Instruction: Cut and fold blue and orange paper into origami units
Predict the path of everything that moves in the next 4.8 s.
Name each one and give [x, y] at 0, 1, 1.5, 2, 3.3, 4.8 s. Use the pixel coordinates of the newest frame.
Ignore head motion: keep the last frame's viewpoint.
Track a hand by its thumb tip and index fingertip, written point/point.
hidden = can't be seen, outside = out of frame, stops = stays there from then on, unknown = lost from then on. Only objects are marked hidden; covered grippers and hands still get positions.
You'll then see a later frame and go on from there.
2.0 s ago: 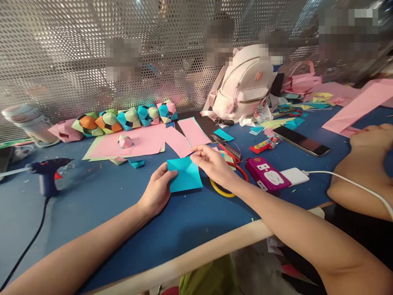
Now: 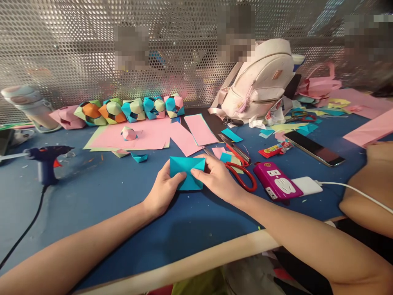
left hand: [187, 172]/[185, 167] [185, 170]/[183, 165] [186, 170]/[183, 166] [186, 169]/[183, 164] [182, 166]/[176, 166] [182, 167]/[178, 164]
right hand: [192, 170]/[193, 169] [193, 168]/[192, 164] [192, 167]/[191, 163] [193, 167]/[192, 164] [221, 136]/[217, 147] [191, 162]/[202, 167]

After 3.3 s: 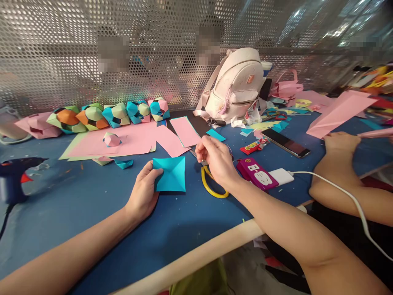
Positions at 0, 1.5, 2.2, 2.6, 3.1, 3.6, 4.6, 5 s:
creased blue origami paper: [170, 174] [171, 173] [174, 175] [177, 179] [179, 184] [179, 184] [175, 175] [172, 175]
left hand: [167, 169]/[162, 170] [167, 170]/[164, 168] [165, 169]/[169, 166] [171, 171]/[178, 167] [176, 173]/[179, 175] [177, 174]/[179, 176] [172, 170]/[170, 168] [171, 170]/[168, 169]
right hand: [202, 137]/[200, 148] [176, 164]/[188, 168] [180, 163]/[184, 164] [178, 167]/[180, 168] [173, 172]/[182, 173] [173, 171]/[181, 173] [179, 170]/[179, 169] [179, 167]/[183, 166]

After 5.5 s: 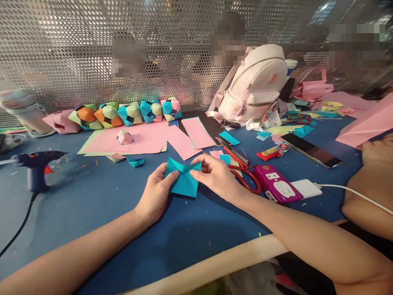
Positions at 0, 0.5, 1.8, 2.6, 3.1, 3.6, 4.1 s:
creased blue origami paper: [184, 177] [185, 180] [189, 186] [187, 182] [187, 184] [187, 186] [185, 182]
left hand: [182, 170]/[179, 171] [181, 171]/[182, 171] [188, 176]/[188, 182] [187, 176]/[184, 177] [188, 176]/[184, 180] [189, 176]/[187, 178] [186, 174]/[185, 176]
right hand: [192, 172]/[193, 167] [190, 169]/[196, 171] [189, 177]/[192, 177] [193, 176]/[192, 176] [192, 175]/[194, 177] [192, 173]/[195, 179] [191, 179]/[189, 169]

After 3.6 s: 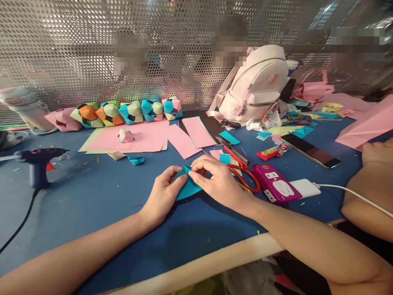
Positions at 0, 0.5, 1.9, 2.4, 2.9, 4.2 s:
creased blue origami paper: [187, 184] [185, 180] [188, 186] [188, 189] [188, 193] [187, 187]
left hand: [189, 174]/[187, 176] [186, 172]/[185, 174] [190, 183]/[186, 183] [189, 180]/[185, 182] [188, 175]/[184, 178] [189, 179]/[184, 180]
right hand: [192, 171]/[195, 177] [191, 177]/[189, 167] [192, 178]/[189, 174] [191, 179]/[192, 179] stops

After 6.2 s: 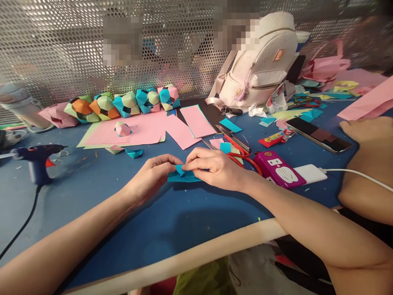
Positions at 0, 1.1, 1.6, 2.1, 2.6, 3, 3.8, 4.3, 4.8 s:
creased blue origami paper: [183, 175] [182, 179] [184, 178] [185, 179] [185, 179] [184, 185] [183, 179] stops
left hand: [179, 168]/[182, 167] [185, 174]/[181, 171] [185, 172]/[181, 171] [185, 173]/[184, 170] [183, 169]/[185, 172] [182, 179]/[182, 181] [181, 176]/[179, 178] [181, 172]/[177, 174] [181, 175]/[178, 177]
right hand: [193, 168]/[183, 175] [192, 173]/[181, 178] [189, 169]/[189, 174] [190, 169]/[187, 173] [190, 168]/[188, 173] [188, 173]/[186, 179] [188, 170]/[187, 173] [191, 166]/[186, 167] [193, 166]/[191, 168]

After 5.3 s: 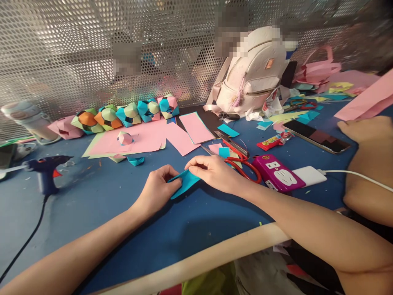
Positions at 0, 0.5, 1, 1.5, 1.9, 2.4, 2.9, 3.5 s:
creased blue origami paper: [185, 183] [184, 185] [186, 180] [181, 189] [172, 180] [164, 188] [165, 187] [162, 189]
left hand: [180, 181]/[178, 183] [183, 181]/[180, 182] [184, 170]/[185, 175] [181, 183]/[178, 183] [170, 182]/[166, 179] [166, 190]/[160, 188] [165, 190]/[160, 187] [163, 189]/[157, 189]
right hand: [190, 170]/[186, 174] [187, 176]/[186, 178] [189, 172]/[187, 176] [183, 179]/[183, 180] [190, 160]/[195, 168] [187, 173]/[186, 178] stops

